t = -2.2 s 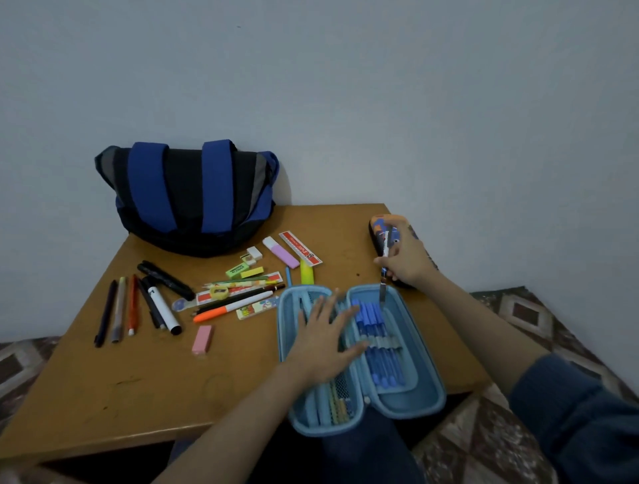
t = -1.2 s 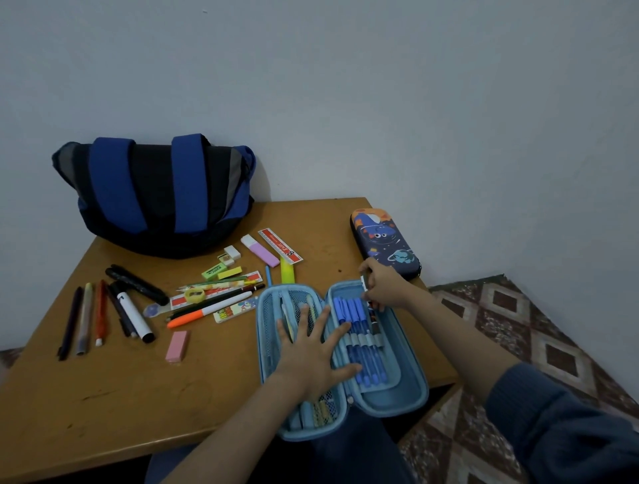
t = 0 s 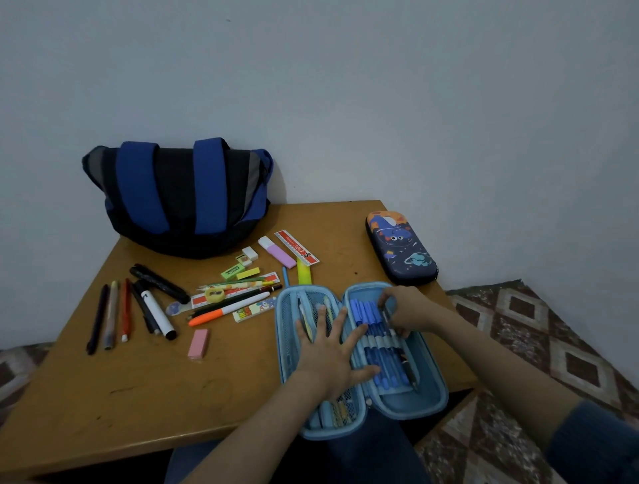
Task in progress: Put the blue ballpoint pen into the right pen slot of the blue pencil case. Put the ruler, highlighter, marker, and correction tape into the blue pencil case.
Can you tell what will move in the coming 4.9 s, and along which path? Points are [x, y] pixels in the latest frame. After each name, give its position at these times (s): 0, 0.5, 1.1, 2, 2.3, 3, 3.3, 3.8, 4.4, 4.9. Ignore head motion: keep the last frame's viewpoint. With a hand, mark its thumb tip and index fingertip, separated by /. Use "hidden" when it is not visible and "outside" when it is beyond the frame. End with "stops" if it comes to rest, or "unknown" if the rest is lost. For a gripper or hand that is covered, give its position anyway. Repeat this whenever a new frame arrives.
black and white ballpoint pen: [398, 347] [399, 345] [378, 331] stops
red and white ruler: [235, 289] [235, 289] [235, 289] [235, 289] [230, 291] [226, 264] [243, 245] [314, 284] [317, 298] [330, 297]
left hand: [384, 368]/[368, 317] [384, 368]/[368, 317] [280, 318]/[268, 285] [194, 330]/[168, 301] [193, 329]/[168, 301] [196, 331]/[172, 303] [193, 333]/[169, 310] [259, 334]/[259, 332] [309, 352]/[300, 356] [310, 355]/[294, 359]
right hand: [388, 320]/[378, 307] [390, 317]/[380, 304] [382, 300]/[378, 291] [233, 287]/[229, 281] [234, 289]/[232, 282] [234, 260]/[230, 258] [251, 234]/[247, 235] [325, 269]/[325, 273] [332, 282]/[331, 282] [341, 278]/[341, 279]

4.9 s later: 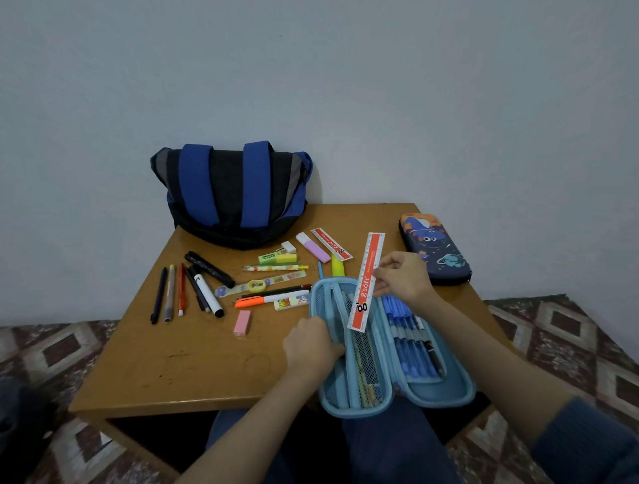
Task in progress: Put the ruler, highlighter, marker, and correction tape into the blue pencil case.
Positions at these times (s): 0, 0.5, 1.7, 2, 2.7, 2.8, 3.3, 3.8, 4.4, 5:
red and white ruler: [366, 281] [348, 314] [321, 337] stops
yellow highlighter: [337, 266] [337, 266] [337, 266] [337, 266] [341, 257] [344, 253] [368, 267] [377, 267] [345, 319] [341, 341]
left hand: [341, 341]/[326, 344] [328, 332]/[332, 339] [292, 316]/[298, 322] [295, 336]/[297, 337] [293, 337]/[297, 338] [293, 336]/[297, 339] [297, 326]/[298, 332] [349, 347]/[334, 347] [332, 340]/[329, 352] [329, 341]/[329, 352]
right hand: [374, 271]/[374, 272] [356, 305]/[358, 309] [333, 317]/[333, 320] [343, 272]/[346, 281] [340, 267]/[350, 268] [348, 264]/[356, 260] [377, 252]/[382, 252] [391, 255]/[388, 251] [351, 294]/[347, 291] [325, 317]/[321, 294]

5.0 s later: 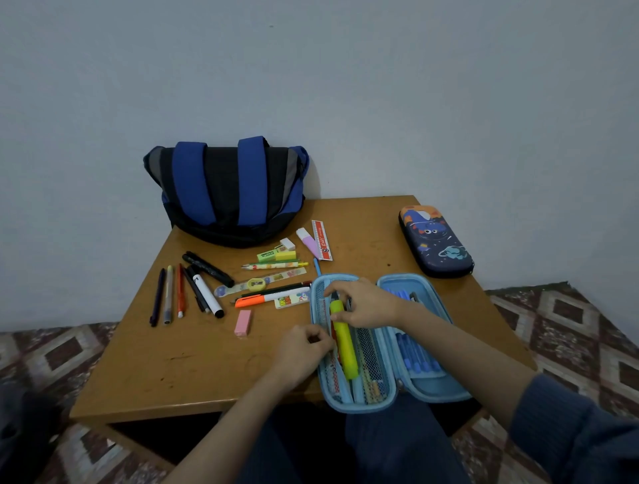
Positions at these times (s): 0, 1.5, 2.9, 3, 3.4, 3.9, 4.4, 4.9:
yellow highlighter: [343, 339] [342, 334] [340, 352] stops
white marker with black cap: [206, 292] [206, 292] [206, 292] [206, 292] [206, 292] [204, 289] [198, 294] [215, 265]
left hand: [331, 338]/[332, 350] [342, 328]/[305, 313] [234, 316]/[217, 304] [228, 319]/[211, 308] [203, 318]/[171, 298] [196, 326]/[170, 298] [201, 322]/[178, 296] [201, 325]/[178, 301]
right hand: [327, 314]/[322, 291] [347, 329]/[365, 329] [304, 289]/[307, 298] [289, 286]/[286, 294] [229, 285]/[230, 293] [203, 292]/[216, 288] [196, 300]/[211, 292] [221, 284]/[231, 278]

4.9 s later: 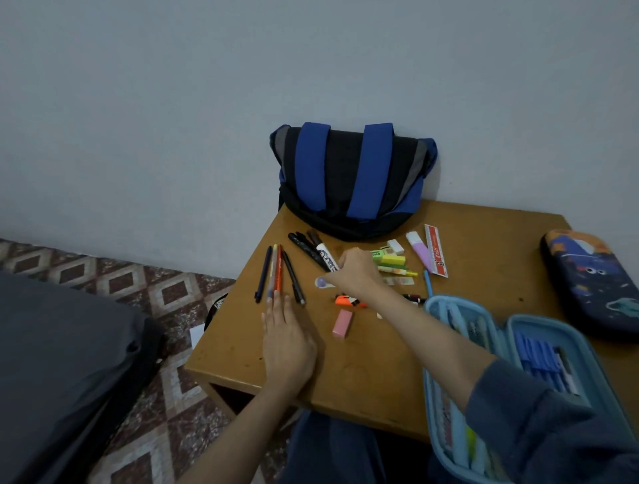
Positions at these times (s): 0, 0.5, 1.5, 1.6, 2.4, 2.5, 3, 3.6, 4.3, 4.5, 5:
white marker with black cap: [326, 257] [488, 282] [451, 340] [452, 342] [439, 391] [438, 392] [444, 386] stops
small yellow rectangular eraser: [393, 259] [393, 259] [393, 259] [393, 259] [393, 259] [393, 259] [393, 259] [393, 259] [391, 260] [395, 250] [473, 274]
left hand: [301, 315]/[283, 284] [476, 367]/[443, 371] [441, 356]/[446, 367] [442, 355]/[447, 367] [447, 365]/[451, 377] [449, 363]/[456, 374] [458, 375]/[431, 330] [346, 313]/[323, 280] [350, 313]/[334, 284] [351, 314]/[335, 288] [396, 325]/[386, 312]
right hand: [326, 277]/[339, 275] [483, 259]/[482, 276] [453, 315]/[449, 303] [452, 315]/[450, 307] [445, 340]/[443, 326] [447, 341]/[439, 320] [469, 337]/[481, 352] [441, 287]/[436, 294] [396, 265]/[396, 253] [399, 254]/[400, 246] [485, 269]/[472, 263]

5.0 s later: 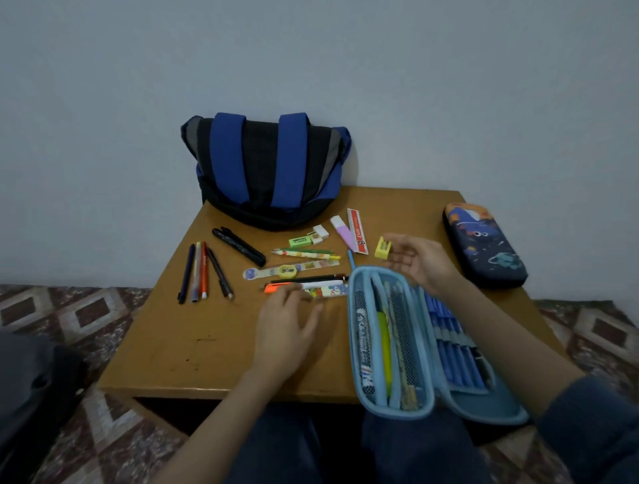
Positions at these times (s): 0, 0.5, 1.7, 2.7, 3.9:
small yellow rectangular eraser: [383, 247] [385, 281] hidden hidden hidden
round yellow correction tape: [287, 270] [287, 270] [287, 270] [287, 270] [382, 277]
left hand: [319, 303]/[311, 293] [372, 312]/[368, 315] [360, 304]/[335, 273] [294, 290]/[277, 269] [382, 301]/[358, 296]
right hand: [393, 241]/[382, 237] [388, 279]/[385, 270] [358, 257]/[350, 260] [297, 243]/[290, 238] [382, 284]/[381, 279]

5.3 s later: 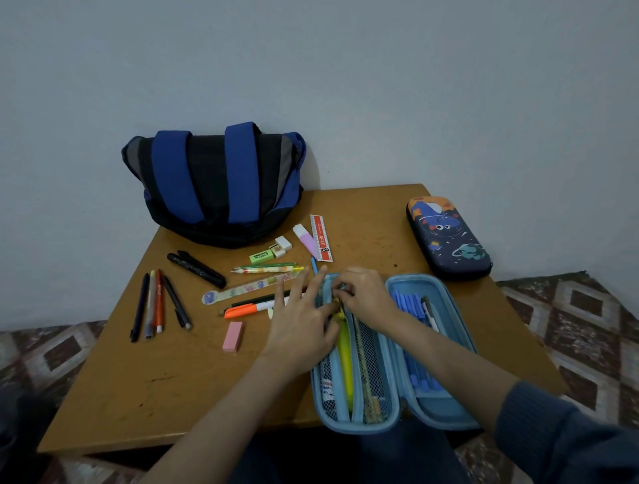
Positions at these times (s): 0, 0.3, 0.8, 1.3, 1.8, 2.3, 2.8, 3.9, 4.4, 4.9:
left hand: [340, 309]/[343, 296] [339, 320]/[339, 313] [334, 333]/[327, 295] [338, 335]/[331, 297] [323, 313]/[311, 307] [318, 314]/[317, 320] [311, 316]/[313, 322] [311, 313]/[313, 320] [311, 312]/[308, 313] [312, 312]/[310, 314]
right hand: [336, 289]/[334, 288] [330, 293]/[329, 293] [336, 320]/[355, 318] [342, 312]/[345, 323] [332, 280]/[338, 288] [336, 280]/[339, 285] [335, 282]/[341, 285] [351, 324]/[356, 321] [356, 360]/[365, 361] [367, 395]/[374, 405]

